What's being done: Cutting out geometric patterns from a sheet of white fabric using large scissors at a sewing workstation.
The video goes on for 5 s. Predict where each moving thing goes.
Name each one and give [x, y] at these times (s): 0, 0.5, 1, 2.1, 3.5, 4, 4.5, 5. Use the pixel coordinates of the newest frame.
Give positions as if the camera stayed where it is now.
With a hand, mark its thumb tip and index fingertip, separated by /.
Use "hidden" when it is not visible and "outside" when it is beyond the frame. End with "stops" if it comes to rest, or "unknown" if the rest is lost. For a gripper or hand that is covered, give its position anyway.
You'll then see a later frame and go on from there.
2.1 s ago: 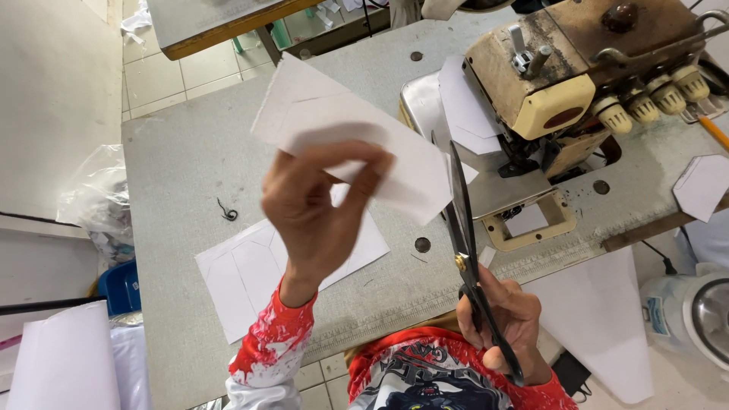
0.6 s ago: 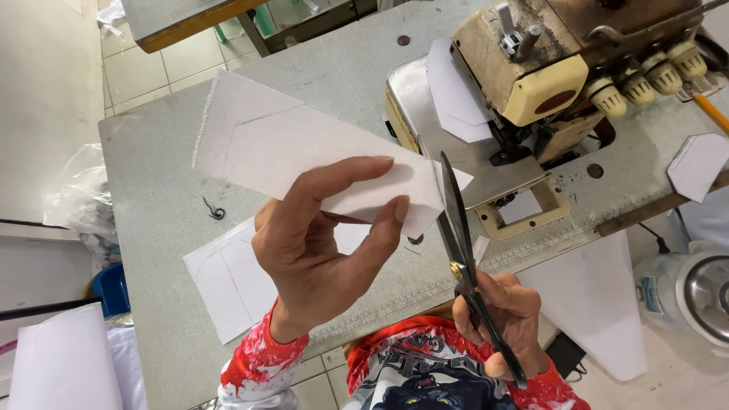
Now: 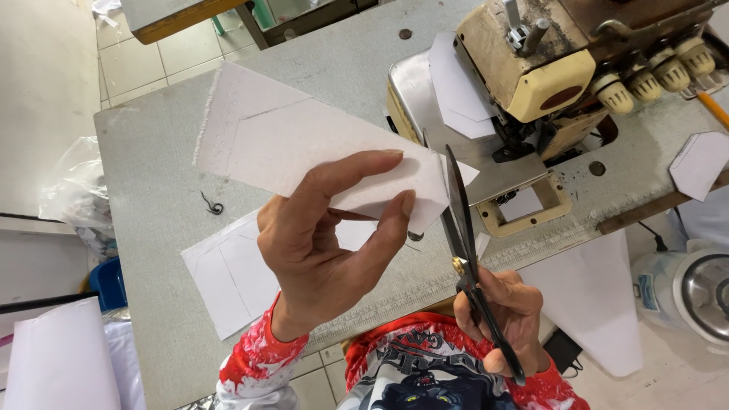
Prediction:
large black scissors: [465, 266] [466, 270] [464, 272] [464, 273] [462, 267] [493, 243] [474, 258] [471, 269]
small white fabric pattern piece: [321, 146] [316, 150] [306, 159] [305, 161] [297, 148] [394, 165] [403, 185] [388, 187]
left hand: [406, 197]/[383, 170] [410, 201]/[386, 174] [407, 203]/[382, 176] [409, 206]/[382, 178] [393, 199]/[368, 171] [383, 221]/[348, 164] [412, 215]/[416, 192] [400, 195]/[387, 183]
right hand: [494, 366]/[474, 268] [494, 365]/[480, 272] [482, 359]/[478, 272] [480, 360]/[476, 276] [467, 355]/[475, 275] [480, 336]/[502, 254] [481, 347]/[488, 267] [494, 363]/[483, 274]

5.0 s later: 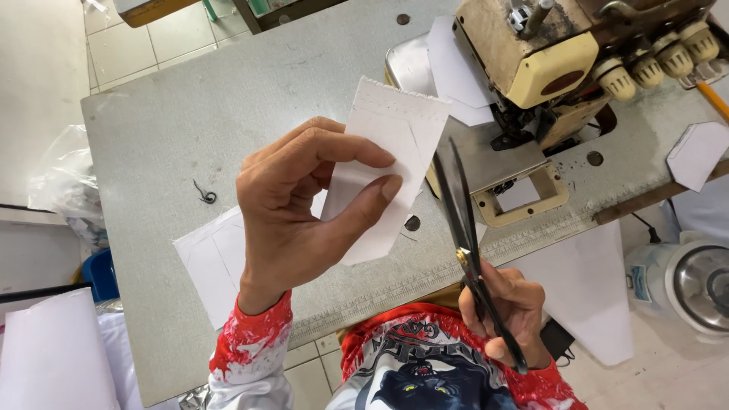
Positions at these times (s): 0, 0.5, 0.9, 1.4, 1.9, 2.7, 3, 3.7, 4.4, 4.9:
small white fabric pattern piece: [385, 169] [391, 175] [393, 180] [394, 183] [394, 181] stops
left hand: [397, 177]/[383, 164] [410, 192]/[401, 182] [412, 195]/[404, 188] [414, 195]/[407, 188] [410, 193]/[408, 188] stops
right hand: [490, 350]/[480, 261] [493, 359]/[470, 264] [492, 360]/[472, 266] [494, 362]/[473, 265] [493, 361]/[472, 264] [492, 359]/[472, 263] [491, 358]/[473, 264] [479, 352]/[472, 265] [472, 350]/[469, 268] [471, 348]/[469, 269]

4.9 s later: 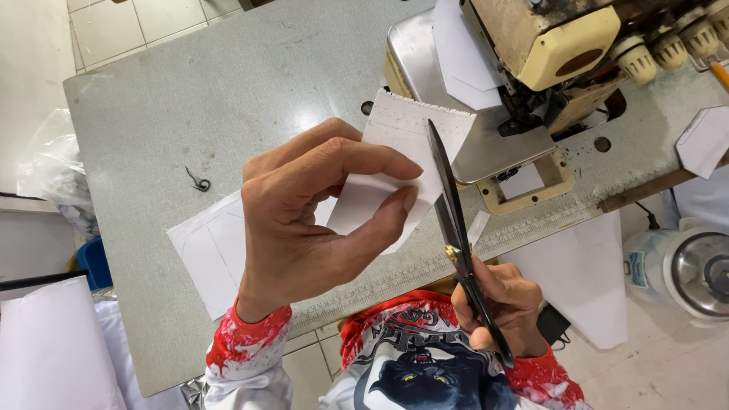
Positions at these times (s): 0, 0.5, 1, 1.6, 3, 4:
small white fabric pattern piece: [394, 169] [391, 170] [399, 186] [383, 161] [374, 194] [376, 193]
left hand: [415, 181]/[410, 178] [414, 183]/[410, 179] [422, 203]/[432, 194] [389, 162]/[381, 149] [408, 175]/[400, 150] [409, 177]/[401, 155]
right hand: [473, 343]/[472, 262] [467, 341]/[469, 261] [474, 338]/[478, 254] [475, 328]/[474, 252] [490, 349]/[476, 255] [480, 347]/[476, 261]

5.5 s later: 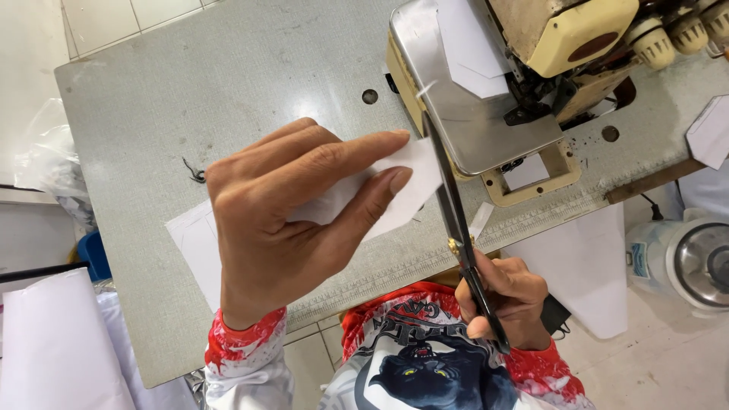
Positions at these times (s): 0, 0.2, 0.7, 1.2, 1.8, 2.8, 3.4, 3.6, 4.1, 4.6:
large black scissors: [460, 245] [472, 229] [523, 234] [534, 239] [499, 235] [478, 246] [498, 241] [497, 242] [454, 240] [444, 230]
small white fabric pattern piece: [370, 191] [359, 157] [425, 63] [471, 47] stops
white fabric sheet with pencil patterns: [203, 245] [203, 245] [203, 245] [203, 245] [203, 245] [203, 245] [203, 245] [203, 245] [289, 247] [295, 203]
left hand: [409, 168]/[400, 141] [369, 132]/[362, 97] [402, 34]/[397, 22] [448, 33]/[456, 4] [368, 165]/[356, 132] [344, 148]/[339, 108] [426, 236]/[437, 192] [358, 153]/[354, 128] [360, 169]/[345, 133] [368, 152]/[355, 122]
right hand: [471, 333]/[476, 253] [476, 319]/[485, 243] [519, 317]/[537, 248] [530, 320]/[549, 254] [504, 313]/[512, 247] [487, 314]/[496, 251] [501, 315]/[514, 250] [503, 316]/[513, 251] [472, 308]/[473, 248] [461, 294]/[462, 238]

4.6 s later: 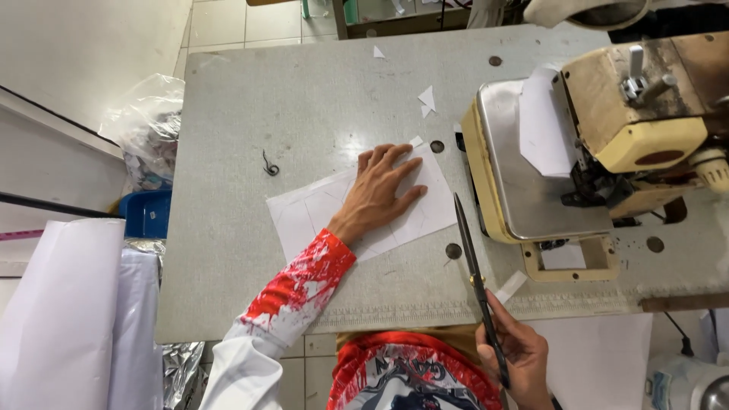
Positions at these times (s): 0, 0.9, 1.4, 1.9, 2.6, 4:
large black scissors: [476, 280] [471, 280] [468, 278] [467, 279] [468, 278] [474, 320]
left hand: [425, 189]/[420, 161] [424, 188]/[420, 159] [424, 186]/[420, 160] [424, 186]/[420, 160] [425, 186]/[420, 159] [405, 199]/[409, 164]
right hand: [478, 345]/[490, 292] [473, 340]/[487, 290] [471, 340]/[482, 289] [471, 341]/[483, 289] [473, 341]/[482, 289] [488, 387]/[491, 328]

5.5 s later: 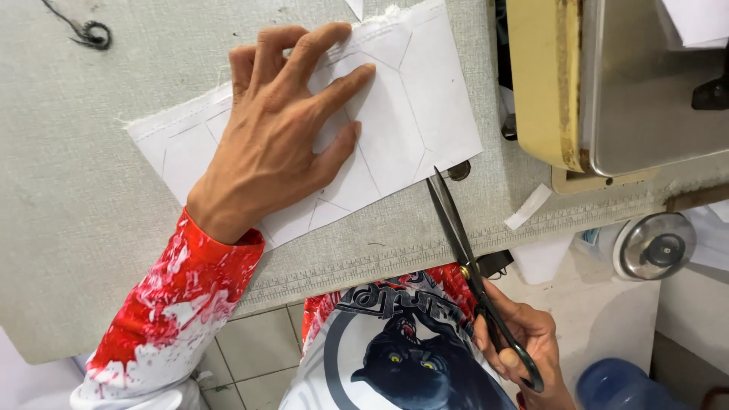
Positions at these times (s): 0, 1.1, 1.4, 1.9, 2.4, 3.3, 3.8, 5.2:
large black scissors: [470, 271] [464, 266] [461, 265] [462, 263] [462, 257] [456, 247] [454, 243] [445, 228]
left hand: [358, 129]/[370, 71] [387, 159]/[377, 81] stops
right hand: [507, 355]/[489, 285] [483, 347]/[483, 282] [478, 348]/[482, 283] [479, 345]/[481, 280] [479, 344]/[482, 275] [473, 332]/[476, 265] [471, 328]/[474, 261] [457, 307]/[465, 247]

